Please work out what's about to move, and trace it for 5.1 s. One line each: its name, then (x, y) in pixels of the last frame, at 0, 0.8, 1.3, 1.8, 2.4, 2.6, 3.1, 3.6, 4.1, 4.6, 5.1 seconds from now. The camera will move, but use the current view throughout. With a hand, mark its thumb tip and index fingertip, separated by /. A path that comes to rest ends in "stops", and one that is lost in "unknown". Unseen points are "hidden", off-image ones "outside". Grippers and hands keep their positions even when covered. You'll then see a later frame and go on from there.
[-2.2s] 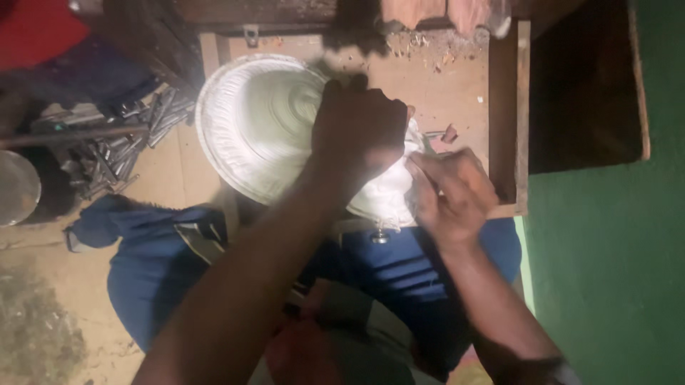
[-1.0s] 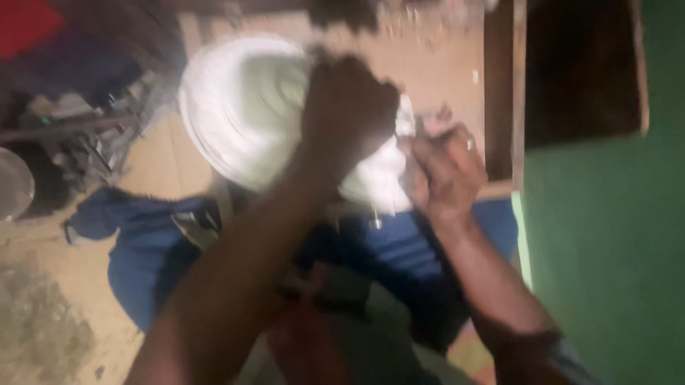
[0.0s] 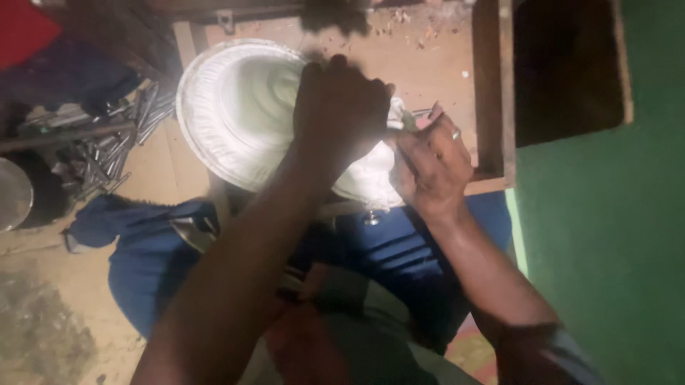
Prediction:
silver deity face mask: (294, 126) (332, 127) (276, 185) (272, 186) (264, 192) (255, 193) (257, 191) (256, 188) (270, 200) (275, 209) (277, 203)
small piece of sandpaper: (392, 134) (471, 142) (410, 98) (381, 88) (372, 132) (341, 143) (334, 129) (329, 136) (337, 148) (345, 160) hidden
left hand: (397, 129)/(376, 118) (231, 87)/(221, 95) (214, 260)/(207, 257) (170, 248)/(87, 234) (331, 202)/(302, 94) (321, 196)/(284, 95) (321, 195)/(296, 111) (329, 195)/(294, 98) (338, 189)/(301, 113) (339, 199)/(303, 111) (345, 198)/(307, 116)
right hand: (405, 159)/(402, 148) (455, 135)/(455, 134) (392, 87)/(389, 90) (367, 75)/(363, 82) (375, 121)/(376, 113) (348, 152)/(348, 135) (339, 145)/(345, 139) (334, 152)/(334, 140) (359, 162)/(360, 156) (345, 154)/(346, 142) (365, 162)/(366, 159)

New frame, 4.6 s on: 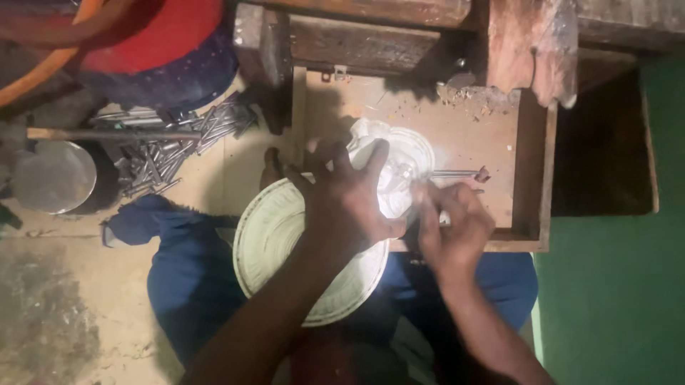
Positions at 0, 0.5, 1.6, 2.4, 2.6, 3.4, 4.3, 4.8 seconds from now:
silver deity face mask: (334, 222) (335, 218) (341, 215) (338, 198) (344, 195) (334, 199) (325, 201) (322, 212)
small piece of sandpaper: (418, 184) hidden hidden hidden hidden (459, 160) (410, 167) (411, 176)
left hand: (395, 220)/(375, 135) (398, 219)/(376, 140) (402, 212)/(381, 124) (404, 206)/(380, 116) (394, 215)/(377, 122) (385, 225)/(370, 130) (389, 217)/(370, 128) (392, 220)/(371, 120)
right hand: (419, 178)/(422, 167) (428, 187)/(429, 185) (426, 180)/(425, 171) (422, 183)/(423, 174) (489, 163)/(486, 164) (462, 171)/(471, 163) (424, 180)/(425, 167) (415, 163)/(407, 162)

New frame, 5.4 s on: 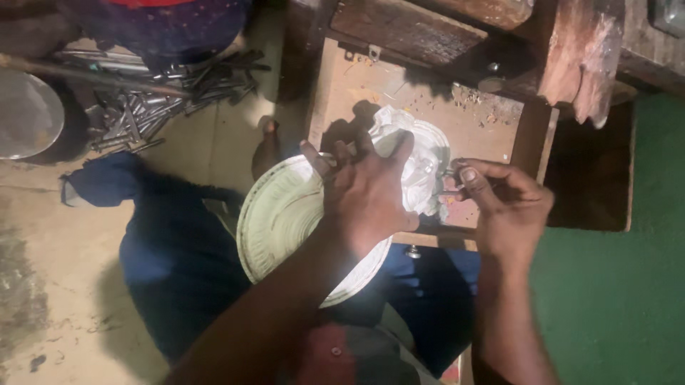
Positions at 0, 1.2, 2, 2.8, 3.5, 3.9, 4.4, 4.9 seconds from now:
small piece of sandpaper: (456, 170) (463, 180) (461, 158) (438, 170) (433, 171) (435, 178) (436, 173) hidden
left hand: (409, 227)/(407, 132) (409, 225)/(393, 116) (409, 223)/(375, 116) (406, 213)/(378, 115) (406, 219)/(375, 117) (409, 223)/(380, 113) (418, 212)/(382, 99) (406, 204)/(374, 103)
right hand: (465, 172)/(467, 166) (469, 183)/(474, 169) (463, 166)/(467, 146) (448, 177)/(451, 164) (440, 177)/(440, 171) (437, 171)/(442, 167) (438, 161)/(444, 156) (435, 166)/(443, 161)

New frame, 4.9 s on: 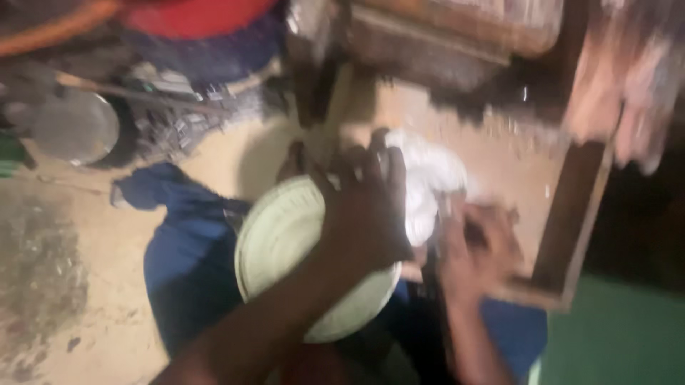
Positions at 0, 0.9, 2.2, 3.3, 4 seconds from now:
silver deity face mask: (349, 235) (351, 246) (355, 239) (439, 204) (448, 213)
left hand: (417, 235)/(389, 127) (435, 238)/(396, 157) (428, 257)/(403, 136) (372, 196)/(325, 141) (372, 154)/(355, 130)
right hand: (451, 198)/(461, 193) (456, 227)/(464, 222) (519, 216)/(524, 199) (515, 277)/(493, 256) (514, 301)/(491, 271)

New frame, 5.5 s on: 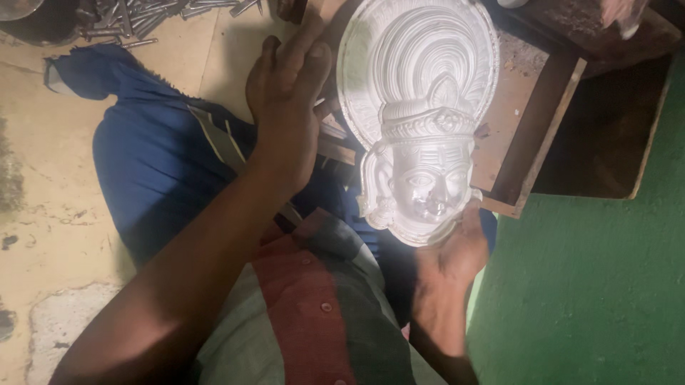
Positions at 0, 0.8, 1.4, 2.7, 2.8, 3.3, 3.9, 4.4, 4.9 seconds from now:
silver deity face mask: (420, 120) (447, 126) (443, 110) (361, 149) (368, 126) (407, 119) (413, 97) (401, 100) (379, 96)
left hand: (315, 52)/(309, 15) (339, 68)/(349, 11) (327, 23)/outside (281, 105)/(283, 83) (266, 109)/(262, 65) (293, 109)/(293, 65) (297, 93)/(302, 58) (271, 41)/(287, 36) (261, 27)/(269, 29)
right hand: (475, 201)/(455, 176) (467, 183)/(450, 157) (501, 186)/(478, 167) (487, 161)/(484, 145) (506, 161)/(511, 143) (512, 159)/(513, 141) (504, 157)/(503, 144) (548, 167)/(550, 151) (506, 162)/(513, 146)

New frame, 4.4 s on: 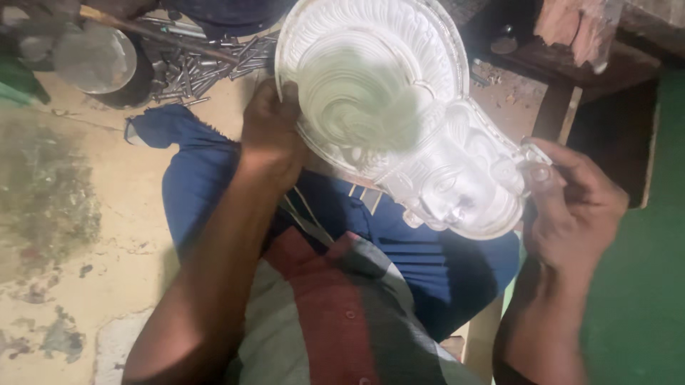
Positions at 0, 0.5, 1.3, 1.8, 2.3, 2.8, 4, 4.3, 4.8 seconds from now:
silver deity face mask: (398, 120) (381, 119) (371, 122) (410, 138) (408, 140) (405, 132) (428, 138) stops
small piece of sandpaper: (476, 140) (476, 140) (476, 140) (476, 140) (476, 140) hidden (466, 164) (468, 161) (452, 158)
left hand: (291, 84)/(304, 79) (283, 74)/(289, 75) (293, 60)/(297, 81) (402, 52)/(392, 30) (443, 63)/(427, 57) (438, 60)/(426, 41) (479, 164)/(482, 146) (477, 175)/(472, 155) (460, 154)/(454, 154)
right hand: (536, 165)/(536, 151) (502, 167)/(506, 152) (456, 182)/(455, 181) (436, 230)/(450, 214) (415, 227)/(425, 216) (483, 162)/(494, 134) (477, 162)/(479, 148) (485, 162)/(486, 152) (466, 171)/(476, 145)

